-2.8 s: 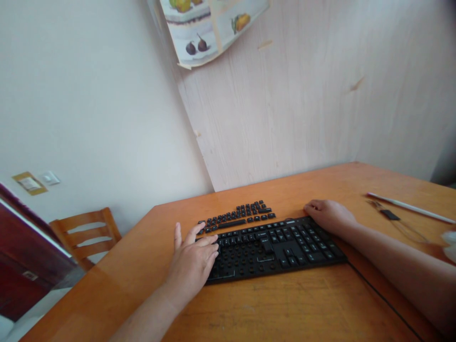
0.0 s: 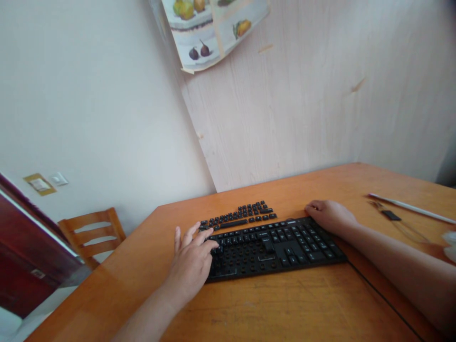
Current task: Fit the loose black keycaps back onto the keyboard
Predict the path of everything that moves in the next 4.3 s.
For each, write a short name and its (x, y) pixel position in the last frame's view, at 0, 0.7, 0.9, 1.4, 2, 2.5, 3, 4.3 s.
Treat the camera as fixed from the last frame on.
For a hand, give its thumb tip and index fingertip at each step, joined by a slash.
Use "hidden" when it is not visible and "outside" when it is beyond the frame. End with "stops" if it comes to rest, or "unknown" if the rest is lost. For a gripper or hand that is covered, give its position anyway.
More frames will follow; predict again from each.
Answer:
black keycap: hidden hidden hidden hidden hidden (238, 208) (238, 209) (219, 245)
left hand: (204, 253)/(219, 249) (211, 232)/(217, 229) (218, 220)/(221, 219) (233, 207)/(234, 206) (238, 208)/(238, 206) (238, 208)/(238, 207) (239, 209)/(237, 208) (223, 249)/(224, 245)
right hand: (308, 207)/(310, 216) (308, 207)/(309, 215) (308, 207)/(310, 216) (308, 207)/(310, 215) (308, 206)/(310, 215) (308, 206)/(310, 215) (309, 206)/(310, 215) (279, 239)/(270, 234)

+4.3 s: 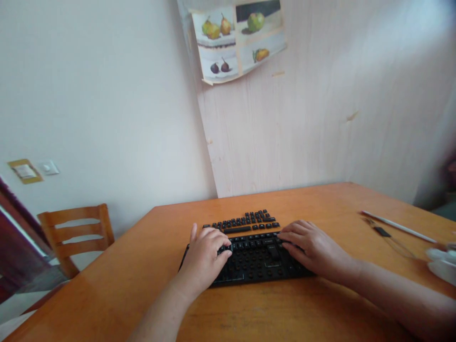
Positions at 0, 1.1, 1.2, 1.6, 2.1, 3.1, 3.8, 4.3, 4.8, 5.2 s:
left hand: (230, 252)/(232, 249) (227, 243)/(231, 239) (227, 244)/(230, 239) (227, 246)/(229, 241) (220, 243)/(226, 243) (220, 249)/(229, 251) (221, 256)/(233, 257) stops
right hand: (286, 245)/(277, 241) (229, 242)/(231, 240) (231, 245)/(231, 244) (234, 250)/(226, 242) (239, 248)/(237, 243) (236, 254)/(233, 250) (241, 255)/(233, 254) (240, 258)/(231, 256) stops

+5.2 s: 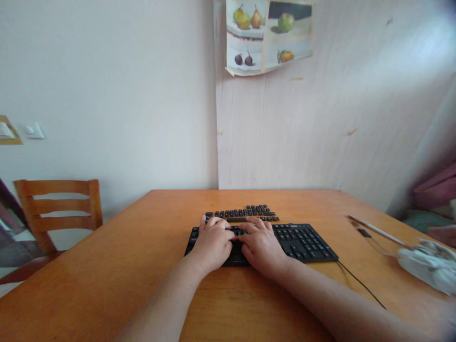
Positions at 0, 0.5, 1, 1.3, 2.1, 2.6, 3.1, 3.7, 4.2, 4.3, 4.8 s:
left hand: (227, 241)/(238, 244) (226, 234)/(235, 234) (219, 228)/(229, 229) (218, 228)/(227, 229) (210, 218)/(214, 218) (210, 219)/(215, 219) stops
right hand: (244, 246)/(237, 244) (246, 241)/(239, 240) (246, 245)/(239, 244) (246, 245)/(239, 243) (260, 213)/(254, 212) (260, 201)/(258, 202) (252, 204)/(251, 204) (249, 207)/(249, 206) (250, 207)/(248, 207) (250, 207)/(249, 207) (244, 210)/(244, 210)

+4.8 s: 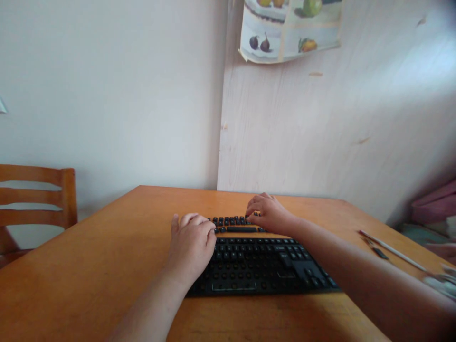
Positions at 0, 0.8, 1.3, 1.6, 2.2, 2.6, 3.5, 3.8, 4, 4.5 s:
black keycap: (247, 217) (246, 256) stops
right hand: (248, 219)/(248, 219) (250, 259)/(249, 257) (250, 259)/(248, 259) (251, 260)/(251, 262) (257, 271)/(248, 260) (259, 270)/(250, 263) (260, 264)/(250, 261) (262, 259)/(251, 256) (270, 239)/(261, 236) (266, 212)/(264, 212)

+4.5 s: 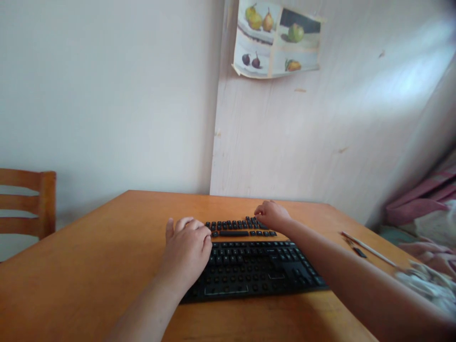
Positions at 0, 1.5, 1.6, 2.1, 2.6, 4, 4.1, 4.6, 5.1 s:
black keycap: (248, 219) (247, 218) (248, 218) (248, 231) (247, 258) stops
right hand: (258, 216)/(256, 216) (249, 219)/(251, 220) (250, 218)/(251, 220) (250, 233)/(250, 233) (250, 260)/(250, 260) (257, 273)/(248, 261) (256, 272)/(248, 263) (261, 268)/(252, 263) (261, 270)/(254, 270)

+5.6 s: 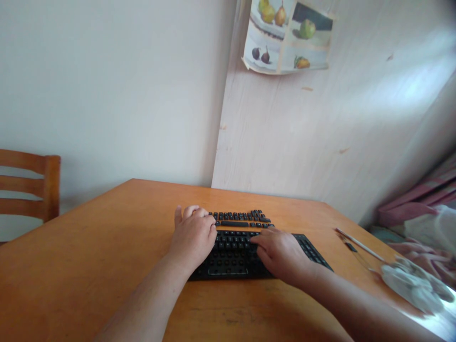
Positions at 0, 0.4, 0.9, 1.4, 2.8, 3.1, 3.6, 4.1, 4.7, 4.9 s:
black keycap: hidden (255, 212) (255, 212) (252, 210) (249, 214) (253, 237) (253, 246) stops
right hand: (261, 246)/(252, 246) (265, 212)/(261, 212) (258, 210)/(257, 213) (254, 209)/(252, 209) (252, 214)/(251, 214) (256, 241)/(254, 241) (255, 247)/(255, 250) (260, 255)/(255, 252) (264, 255)/(257, 251) (264, 257)/(259, 258)

